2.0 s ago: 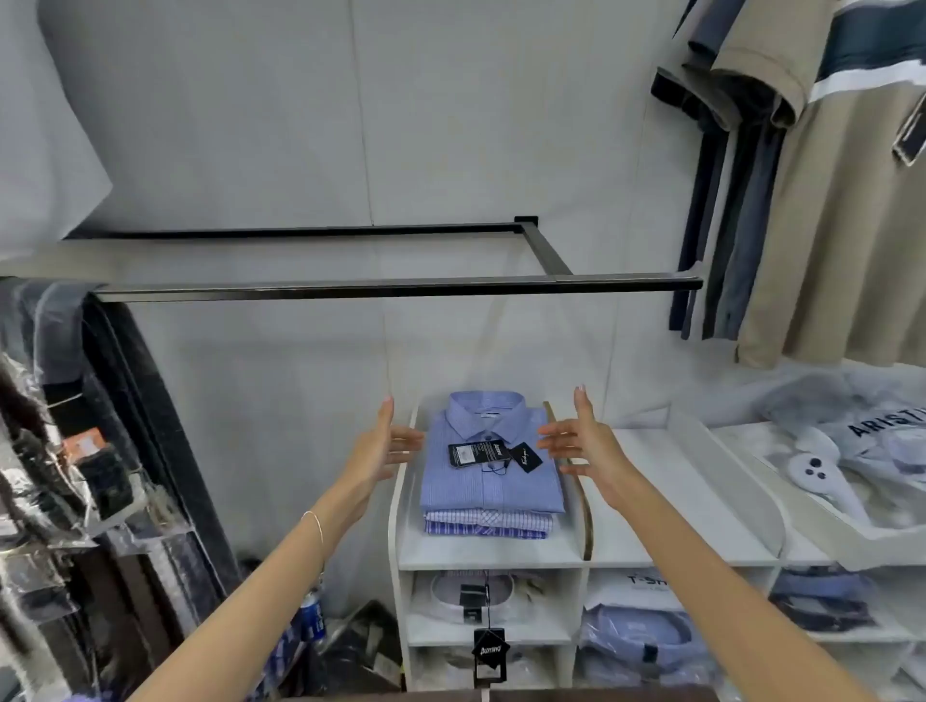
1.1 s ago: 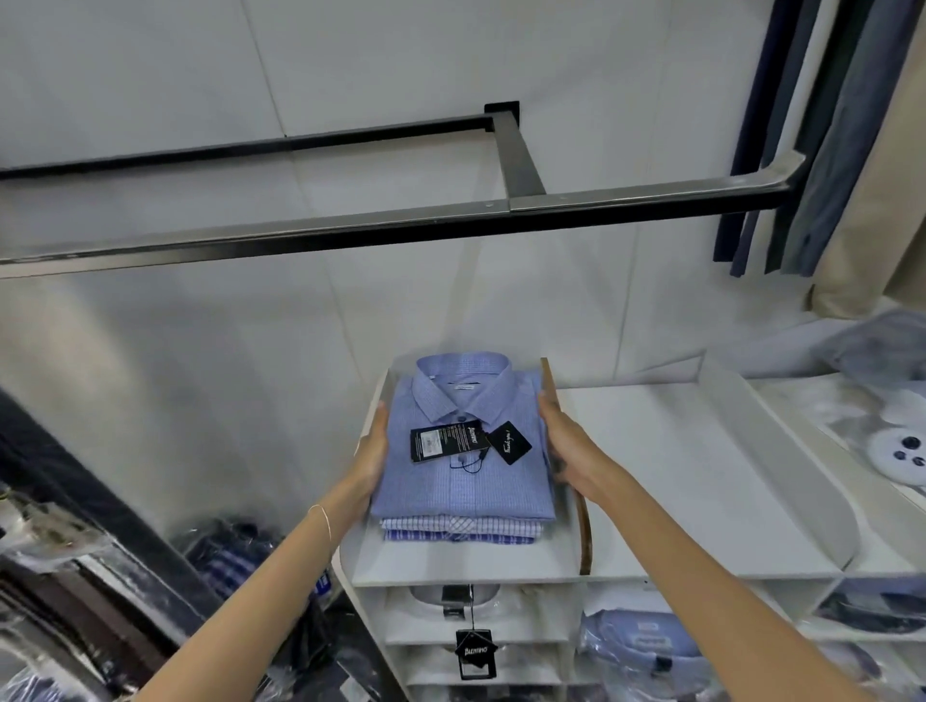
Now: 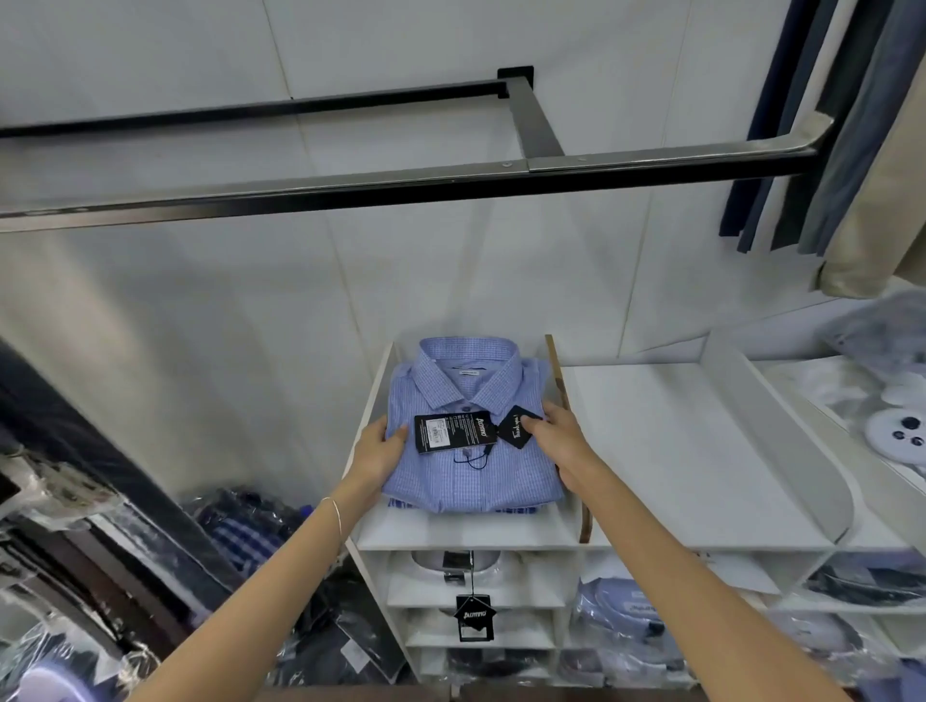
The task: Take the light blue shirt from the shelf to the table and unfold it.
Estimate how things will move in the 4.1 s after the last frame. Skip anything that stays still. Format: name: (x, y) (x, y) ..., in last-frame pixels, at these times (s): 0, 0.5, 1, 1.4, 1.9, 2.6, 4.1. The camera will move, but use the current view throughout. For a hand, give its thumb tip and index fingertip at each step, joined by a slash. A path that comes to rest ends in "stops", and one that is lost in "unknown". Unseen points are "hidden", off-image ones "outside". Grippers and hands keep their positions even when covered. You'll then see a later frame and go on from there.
light blue button-up shirt: (469, 437) (434, 519) outside outside outside outside outside
left hand: (406, 422)/(409, 421) (345, 500)/(359, 497) outside outside outside outside outside
right hand: (524, 419)/(516, 411) (501, 502)/(488, 492) outside outside outside outside outside

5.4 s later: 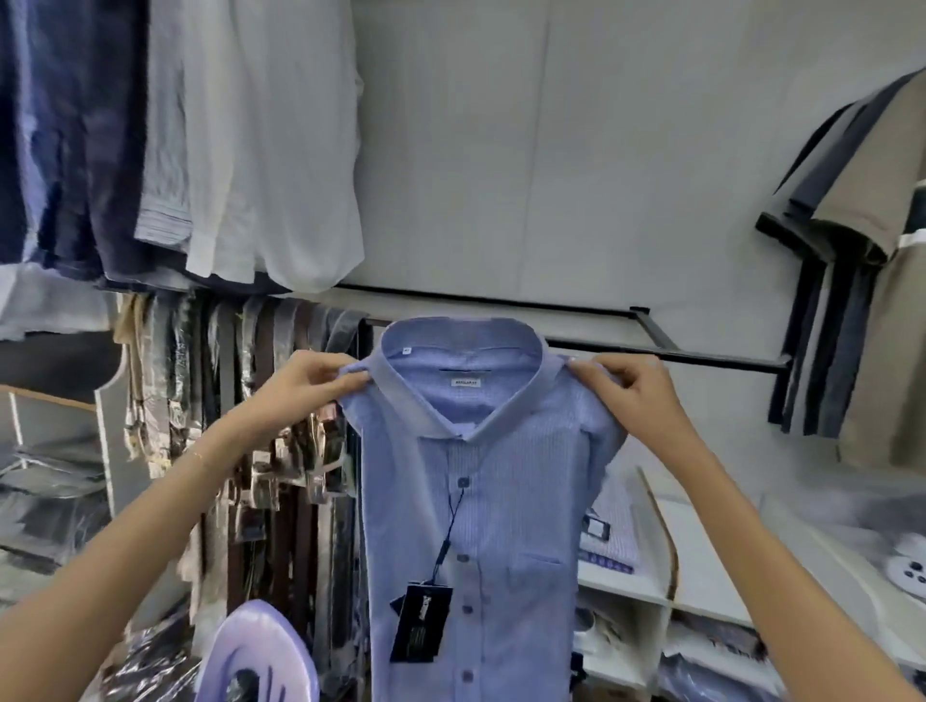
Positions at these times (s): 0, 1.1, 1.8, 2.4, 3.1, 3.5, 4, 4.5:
light blue button-up shirt: (470, 557) (476, 454) outside outside outside stops
left hand: (376, 377)/(384, 386) (386, 247)/(405, 257) (379, 573)/(409, 594) (441, 596)/(447, 584) (458, 587)/(454, 624) (461, 597)/(454, 635) (460, 597)/(463, 620) (468, 594)/(472, 607)
right hand: (569, 353)/(595, 398) (588, 255)/(570, 262) (564, 594)/(543, 610) (563, 606)/(554, 601) (485, 637)/(493, 639) (487, 628)/(495, 641) (488, 622)/(493, 635) (497, 621)/(502, 636)

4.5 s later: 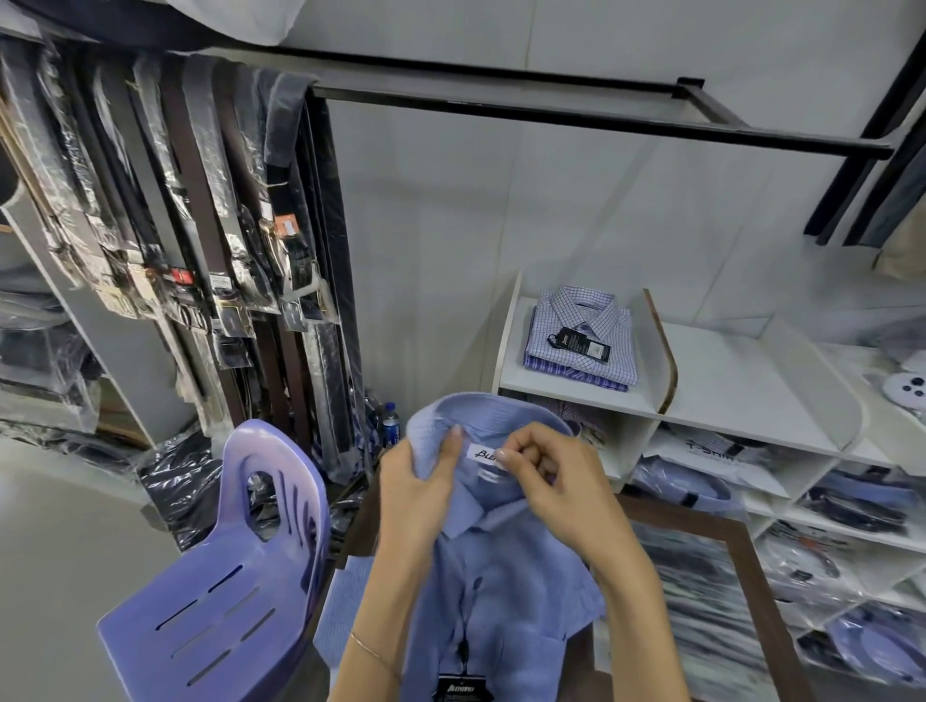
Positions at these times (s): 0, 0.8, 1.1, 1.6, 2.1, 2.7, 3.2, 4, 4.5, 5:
light blue button-up shirt: (480, 591) (446, 582) (456, 584) (479, 607) (475, 606) (476, 603) (471, 602) (452, 618) (451, 611) (445, 604)
left hand: (462, 426)/(467, 437) (398, 407)/(405, 401) (428, 406)/(434, 402) (505, 462)/(494, 434) (502, 450)/(484, 425) (493, 446)/(481, 426) (491, 445)/(444, 406) (477, 456)/(479, 461) (468, 453)/(471, 458) (403, 422)/(407, 425)
right hand: (495, 452)/(500, 466) (433, 481)/(419, 462) (469, 449)/(466, 456) (525, 428)/(521, 436) (506, 474)/(512, 485) (518, 447)/(512, 445) (511, 456)/(508, 474) (494, 445)/(478, 466) (477, 466)/(471, 468) (448, 507)/(464, 476)

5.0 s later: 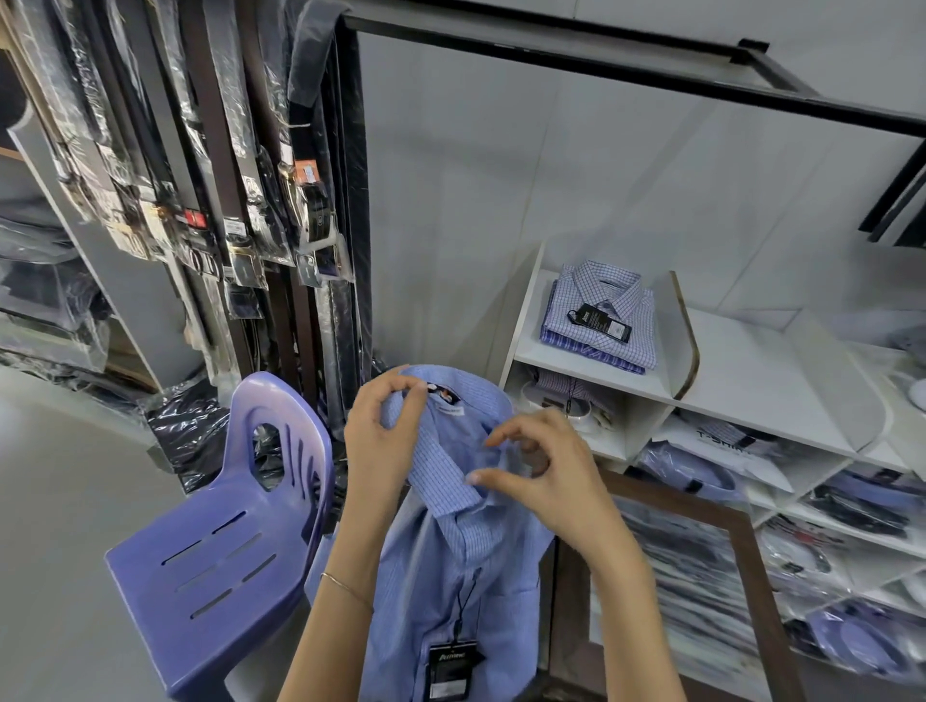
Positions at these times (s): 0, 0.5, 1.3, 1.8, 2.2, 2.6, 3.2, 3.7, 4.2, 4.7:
light blue button-up shirt: (456, 572) (458, 560) (464, 578) (449, 570) (443, 559) (457, 544) (455, 525) (449, 520) (436, 521) (423, 531)
left hand: (422, 387)/(426, 390) (394, 368)/(409, 373) (430, 390)/(446, 412) (372, 395)/(409, 394) (397, 399)/(409, 396) (441, 408)/(441, 394) (435, 383)/(431, 363) (432, 375)/(417, 355) (427, 378)/(409, 375) (425, 394)/(401, 396)
right hand: (465, 477)/(483, 447) (466, 462)/(490, 476) (434, 418)/(452, 409) (408, 513)/(429, 510) (460, 459)/(468, 446) (472, 392)/(477, 380) (491, 372)/(485, 351) (484, 379)/(485, 353) (508, 382)/(475, 394) (505, 402)/(473, 416)

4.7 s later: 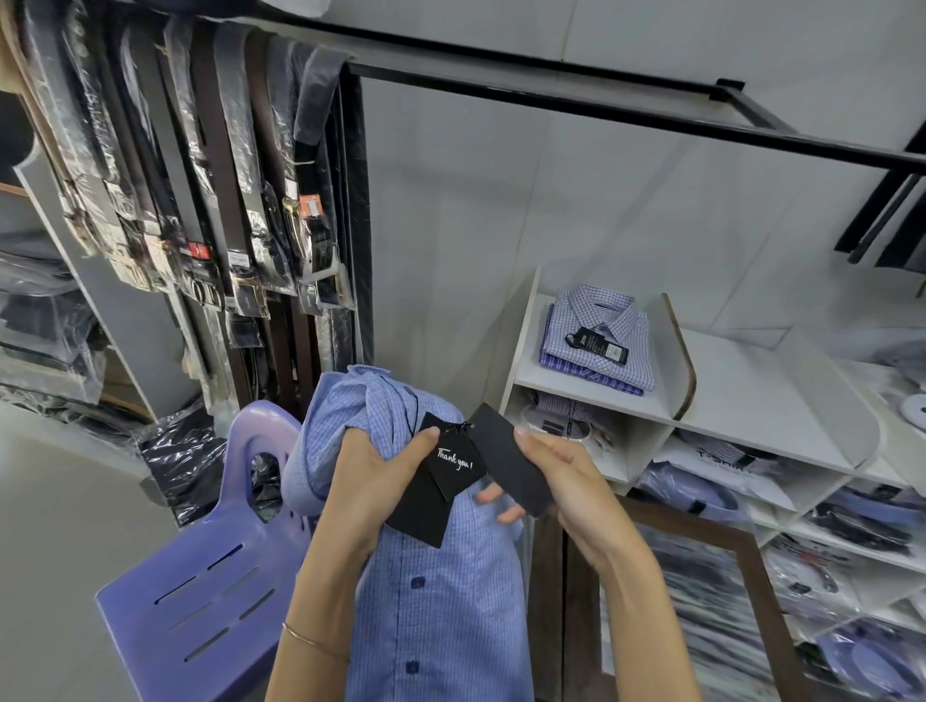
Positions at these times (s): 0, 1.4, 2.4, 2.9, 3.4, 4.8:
light blue button-up shirt: (437, 562) (444, 560) (474, 558) (464, 549) (464, 563) (468, 579)
left hand: (435, 423)/(412, 425) (442, 433)/(423, 425) (459, 410)/(459, 413) (445, 410)/(441, 402) (427, 408)/(479, 424) (550, 449)/(518, 433)
right hand: (514, 429)/(482, 443) (531, 437)/(510, 419) (496, 461)/(505, 411) (542, 467)/(535, 433) (514, 471)/(515, 469) (576, 422)/(565, 420)

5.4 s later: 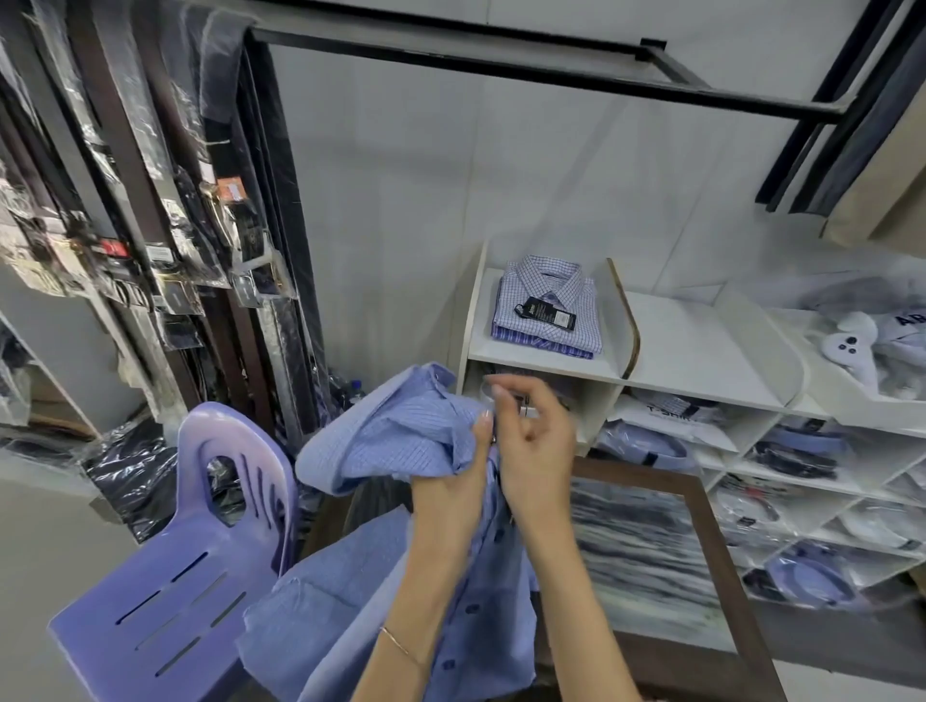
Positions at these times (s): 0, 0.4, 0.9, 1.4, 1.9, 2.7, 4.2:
light blue button-up shirt: (405, 550) (437, 542) (429, 550) (433, 535) (443, 534) (425, 543) (832, 473)
left hand: (480, 415)/(450, 399) (428, 401)/(396, 391) (494, 476)/(477, 445) (440, 414)/(414, 391) (464, 417)/(443, 393) (451, 460)/(442, 423) (702, 204)/(674, 236)
right hand: (505, 391)/(492, 384) (538, 382)/(529, 374) (514, 385)/(504, 372) (495, 400)/(513, 457) (497, 390)/(520, 449) (503, 428)/(471, 435) outside

